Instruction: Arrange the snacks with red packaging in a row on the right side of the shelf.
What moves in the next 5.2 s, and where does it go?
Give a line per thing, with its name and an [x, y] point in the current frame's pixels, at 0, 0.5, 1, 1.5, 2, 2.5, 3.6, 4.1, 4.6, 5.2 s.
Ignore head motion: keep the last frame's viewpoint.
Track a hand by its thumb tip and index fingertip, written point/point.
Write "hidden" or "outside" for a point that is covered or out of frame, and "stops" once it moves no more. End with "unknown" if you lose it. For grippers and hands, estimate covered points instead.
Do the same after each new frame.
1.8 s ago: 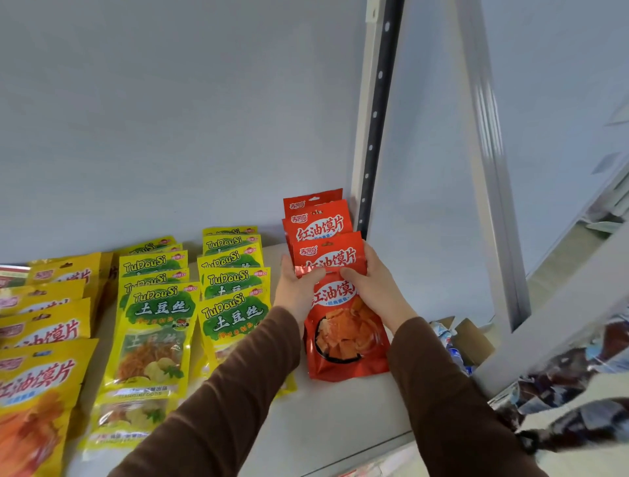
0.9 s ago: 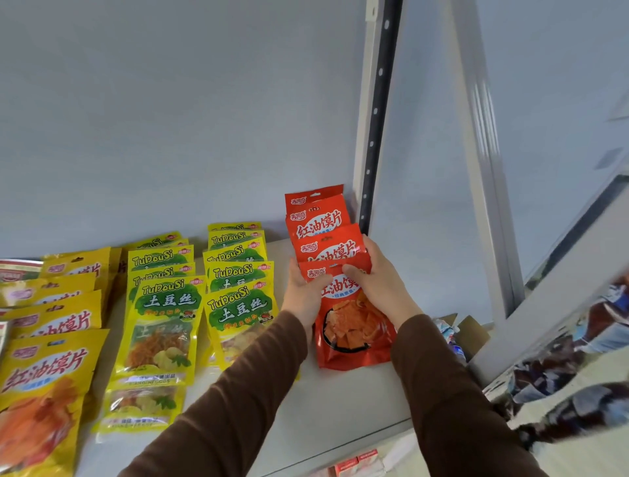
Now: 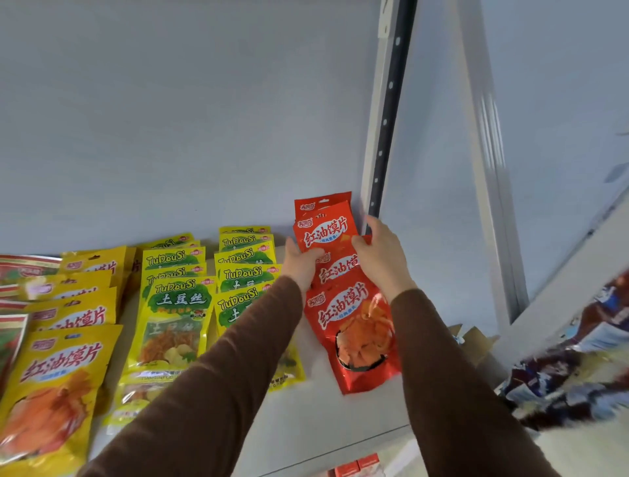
bunch of red snack packets: [342, 290] [342, 293] [345, 298] [350, 297] [353, 301] [358, 305] [354, 300] [352, 299] [348, 297] [347, 304]
left hand: [322, 246]/[313, 241] [321, 270]/[315, 247] [340, 280]/[341, 267] [336, 300]/[316, 267] [310, 267]/[317, 274] [323, 274]/[318, 271] [368, 325]/[330, 270] [370, 340]/[338, 289] [326, 260]/[310, 257] [311, 229]/[321, 240]
right hand: [350, 229]/[360, 218] [376, 257]/[401, 229] [371, 250]/[390, 224] [365, 277]/[380, 254] [377, 278]/[375, 277] [384, 293]/[388, 285] [372, 281]/[381, 275] [376, 271]/[391, 250] [358, 233]/[363, 237] [345, 237]/[350, 244]

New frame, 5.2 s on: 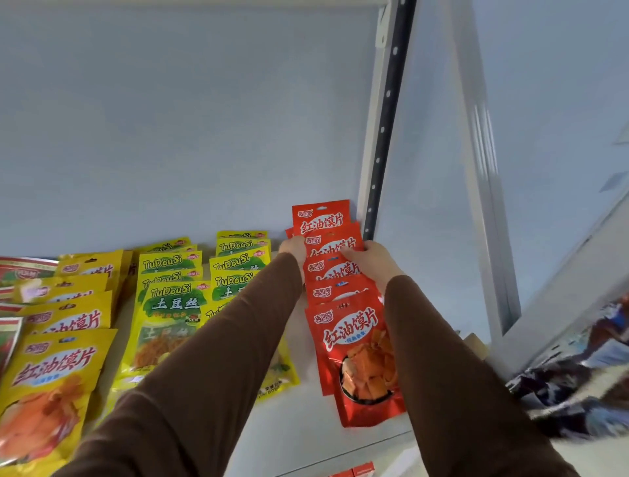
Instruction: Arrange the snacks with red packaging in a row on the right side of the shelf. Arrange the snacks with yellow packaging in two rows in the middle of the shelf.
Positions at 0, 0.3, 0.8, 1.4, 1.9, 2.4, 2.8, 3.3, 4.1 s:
bunch of red snack packets: [342, 310] [346, 305] [346, 301] [351, 309] [351, 313] [346, 307] [343, 306] [324, 290] [324, 290]
bunch of yellow-green potato snack packets: [238, 293] [238, 293] [238, 293] [238, 293] [238, 293] [238, 293] [238, 293] [238, 293] [232, 308]
left hand: [307, 234]/[318, 245] [311, 221]/[312, 237] [313, 222]/[302, 212] [325, 313]/[310, 294] [330, 321]/[300, 290] [332, 301]/[299, 283] [326, 273]/[309, 272] [268, 307]/[243, 265] [262, 349]/[245, 305]
right hand: [341, 243]/[347, 249] [349, 238]/[351, 240] [347, 243]/[351, 247] [368, 243]/[376, 246] [381, 276]/[389, 266] [367, 276]/[386, 262] [348, 282]/[368, 265] [297, 269]/[305, 244] [237, 247]/[252, 248]

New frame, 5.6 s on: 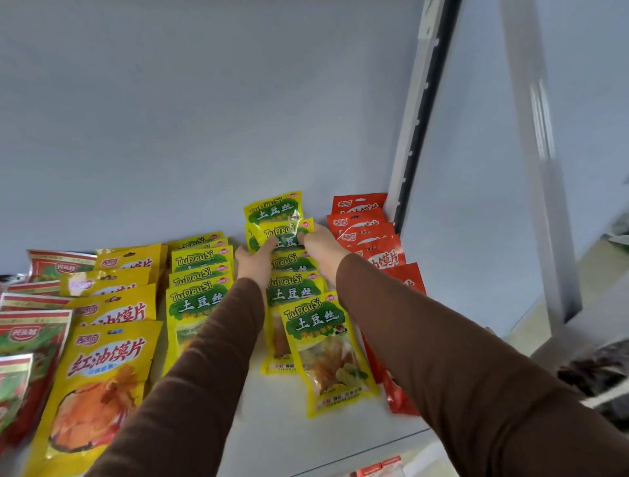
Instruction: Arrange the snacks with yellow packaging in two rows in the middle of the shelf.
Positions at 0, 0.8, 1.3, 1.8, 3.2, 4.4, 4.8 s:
bunch of yellow-green potato snack packets: [300, 295] [302, 296] [305, 300] [304, 301] [309, 310] [338, 313] [350, 317]
left hand: [272, 236]/[244, 247] [280, 236]/[283, 231] [273, 247]/[255, 226] [274, 345]/[277, 296] [280, 272]/[268, 270] [288, 266]/[285, 272] [299, 299]/[284, 284]
right hand: [301, 238]/[300, 238] [313, 245]/[315, 248] [309, 226]/[312, 214] [323, 389]/[310, 326] [313, 431]/[288, 347] [321, 421]/[307, 348] [320, 406]/[315, 344]

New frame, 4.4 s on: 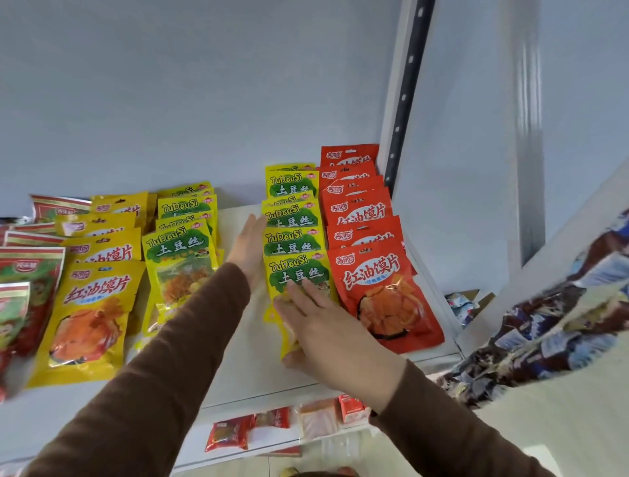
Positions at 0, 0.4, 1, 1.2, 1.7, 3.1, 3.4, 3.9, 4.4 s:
bunch of yellow-green potato snack packets: [297, 256] [305, 259] [250, 263] [236, 266] [106, 247] stops
bunch of yellow-green potato snack packets: [185, 259] [185, 259] [185, 259] [185, 259] [182, 258] [203, 266] [229, 254] [233, 258] [226, 257]
left hand: [265, 215]/[267, 223] [272, 246]/[262, 232] [296, 321]/[269, 270] [294, 331]/[271, 284] [192, 306]/[176, 251] [199, 304]/[186, 264] [229, 295]/[217, 255] [194, 229]/[184, 219] [190, 243]/[188, 239]
right hand: [283, 356]/[275, 291] [280, 342]/[282, 287] [325, 299]/[334, 260] [305, 326]/[298, 284] [197, 255]/[216, 229] [180, 209]/[206, 209] [211, 191]/[240, 190] [224, 170]/[240, 182] [222, 180]/[239, 190]

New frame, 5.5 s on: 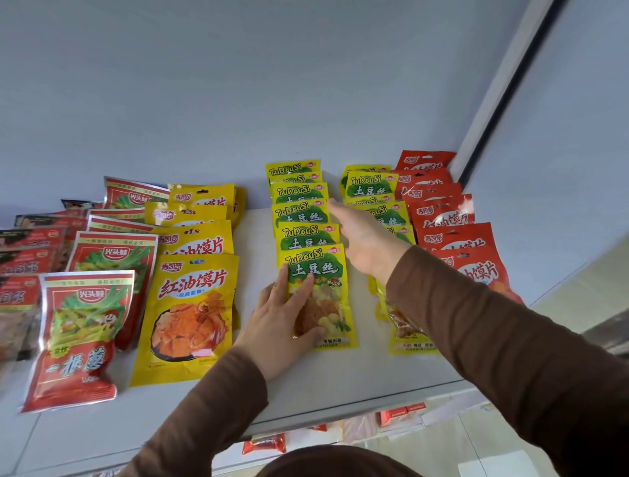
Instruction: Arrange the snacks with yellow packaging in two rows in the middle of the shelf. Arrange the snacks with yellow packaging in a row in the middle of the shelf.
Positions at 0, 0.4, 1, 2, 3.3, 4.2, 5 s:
bunch of yellow snack packets: [195, 266] [195, 266] [195, 266] [195, 266] [227, 251] [240, 262] [243, 276]
left hand: [323, 325]/[312, 269] [321, 292]/[292, 245] [303, 217]/[291, 210] [315, 280]/[302, 239] [253, 283]/[226, 244] [216, 229]/[197, 216] [217, 220]/[226, 223]
right hand: [324, 201]/[327, 205] [328, 196]/[334, 202] [323, 197]/[334, 208] [297, 174]/[300, 165] [224, 213]/[241, 197] [252, 204]/[264, 202] [246, 198]/[256, 202]

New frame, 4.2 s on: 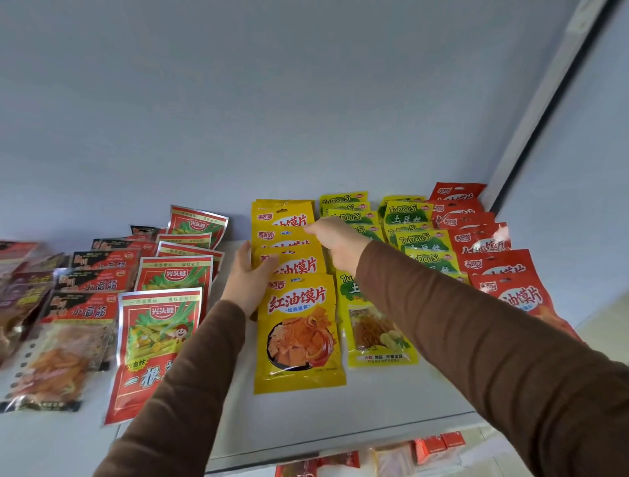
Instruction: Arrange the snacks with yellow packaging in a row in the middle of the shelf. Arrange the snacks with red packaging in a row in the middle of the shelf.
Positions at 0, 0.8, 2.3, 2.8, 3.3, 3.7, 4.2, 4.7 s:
bunch of yellow snack packets: [294, 283] [296, 297] [300, 292] [300, 294] [303, 304] [298, 305] [282, 269] [282, 269]
bunch of red-green snack packets: [169, 297] [169, 297] [169, 297] [169, 297] [169, 297] [169, 297] [177, 296] [185, 292]
left hand: [276, 252]/[254, 240] [274, 244]/[279, 247] [276, 308]/[260, 278] [285, 304]/[254, 275] [306, 340]/[263, 292] [267, 339]/[248, 286] [172, 341]/[161, 298] [181, 333]/[168, 294]
right hand: [304, 230]/[311, 228] [299, 225]/[304, 228] [296, 281]/[305, 278] [297, 273]/[309, 268] [321, 262]/[309, 265] [263, 252]/[264, 247] [195, 230]/[189, 243] [188, 248]/[193, 250]

